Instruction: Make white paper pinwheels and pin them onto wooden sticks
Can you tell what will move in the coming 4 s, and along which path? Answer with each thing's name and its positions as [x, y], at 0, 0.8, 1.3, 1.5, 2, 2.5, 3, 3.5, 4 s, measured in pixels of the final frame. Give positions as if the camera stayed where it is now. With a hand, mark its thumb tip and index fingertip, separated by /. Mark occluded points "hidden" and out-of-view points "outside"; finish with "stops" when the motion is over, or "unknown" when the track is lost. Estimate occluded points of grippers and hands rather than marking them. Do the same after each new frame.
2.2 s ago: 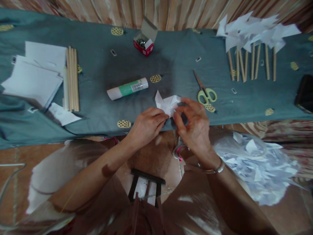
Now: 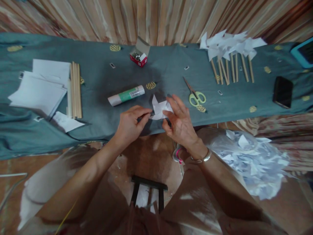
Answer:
white paper pinwheel: [161, 110] [162, 108] [159, 108] [157, 108] [150, 110] [147, 110] [146, 107] [147, 100] [140, 89]
left hand: [149, 115]/[153, 113] [146, 108]/[150, 108] [139, 101]/[151, 105] [137, 101]/[151, 103] [144, 105]/[146, 106] [151, 112]/[148, 106] [149, 110]/[147, 103] [150, 103]/[146, 95] [143, 94]/[140, 84]
right hand: [164, 119]/[161, 115] [167, 115]/[162, 113] [165, 115]/[158, 113] [162, 117]/[156, 113] [149, 124]/[149, 113] [146, 126]/[146, 112] [146, 127]/[143, 109] [145, 126]/[145, 104] [134, 114]/[139, 96]

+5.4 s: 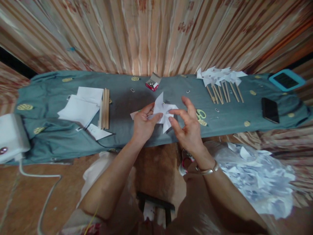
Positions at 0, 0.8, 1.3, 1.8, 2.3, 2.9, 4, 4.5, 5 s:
left hand: [164, 114]/[161, 104] [166, 119]/[164, 108] [167, 120]/[164, 108] [168, 120]/[165, 109] [168, 118]/[164, 109] [167, 116]/[164, 112] [167, 116]/[166, 114] [169, 117]/[168, 116] [169, 119]/[168, 117]
right hand: [171, 119]/[170, 114] [170, 121]/[172, 121] [170, 120]/[172, 121] [170, 120]/[172, 121] [170, 121]/[171, 120] [167, 124]/[170, 122] [168, 122]/[169, 122] stops

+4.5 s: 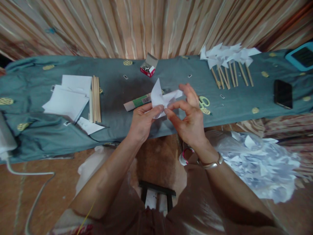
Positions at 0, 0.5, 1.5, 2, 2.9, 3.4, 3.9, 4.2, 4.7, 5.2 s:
white paper pinwheel: [163, 102] [164, 102] [163, 103] [163, 105] [168, 112] stops
left hand: [166, 106]/[165, 104] [166, 107]/[165, 105] [163, 106]/[162, 105] [166, 106]/[163, 104] [171, 114]/[168, 113] [171, 114]/[168, 113] [171, 114]/[168, 112] [171, 114]/[168, 112] [171, 114]/[168, 112] [173, 115]/[169, 113]
right hand: [167, 110]/[167, 112] [167, 111]/[169, 113] [167, 112]/[170, 108] [179, 112]/[174, 105] [174, 121]/[174, 120] [171, 119]/[171, 115] [171, 118]/[171, 118] [171, 119]/[169, 115] [171, 120]/[171, 118] [171, 119]/[171, 119]

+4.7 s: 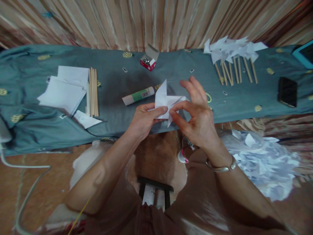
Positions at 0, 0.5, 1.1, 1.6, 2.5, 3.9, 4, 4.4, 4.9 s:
white paper pinwheel: [167, 105] [168, 106] [167, 105] [168, 107] [168, 107] [165, 105] [163, 103] [153, 102] [146, 106]
left hand: [170, 109]/[168, 107] [173, 109]/[169, 107] [171, 107]/[168, 106] [171, 109]/[168, 108] [171, 110]/[168, 110] [167, 106]/[165, 105] [165, 104]/[162, 103] [155, 101]/[152, 102] [146, 106]/[145, 107]
right hand: [171, 114]/[170, 112] [170, 113]/[171, 113] [176, 110]/[173, 110] [175, 115]/[174, 113] [171, 113]/[172, 111] [173, 108]/[173, 104] [177, 104]/[177, 100] [180, 96]/[179, 94] [170, 87]/[168, 89]

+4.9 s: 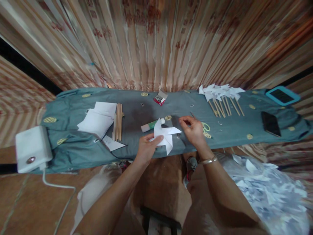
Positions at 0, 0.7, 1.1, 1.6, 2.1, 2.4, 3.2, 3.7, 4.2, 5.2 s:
white paper pinwheel: [164, 135] [155, 131] [154, 132] [154, 132] [153, 131] [153, 131] [155, 128] [161, 124] stops
small metal thumbtack: hidden hidden hidden hidden hidden [158, 95] [168, 115] [175, 130] hidden hidden
left hand: [166, 136]/[162, 135] [156, 131]/[155, 131] [155, 132]/[155, 131] [155, 131]/[156, 132] [155, 131]/[155, 131] [154, 131]/[154, 132] [156, 128]/[153, 128] [162, 125]/[158, 124] [166, 125]/[162, 124] [165, 125]/[161, 124]
right hand: [180, 121]/[178, 121] [159, 99]/[159, 101] [158, 100]/[158, 100] [158, 100]/[157, 100] [158, 98]/[158, 100] [161, 97]/[159, 99] [171, 131]/[167, 131] [177, 132]/[173, 128] [174, 131]/[171, 133] [174, 134]/[172, 135]

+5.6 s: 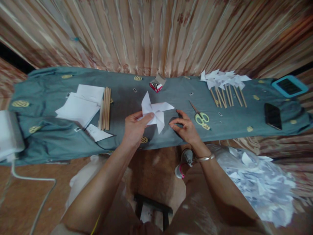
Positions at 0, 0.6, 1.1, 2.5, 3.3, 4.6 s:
white paper pinwheel: [155, 112] [157, 112] [160, 115] [171, 127] stops
left hand: [157, 113]/[153, 112] [159, 114]/[155, 112] [160, 116]/[158, 114] [173, 129]/[169, 129] stops
right hand: [171, 125]/[170, 125] [178, 126]/[174, 125] [174, 127]/[172, 129] [174, 133]/[173, 132] stops

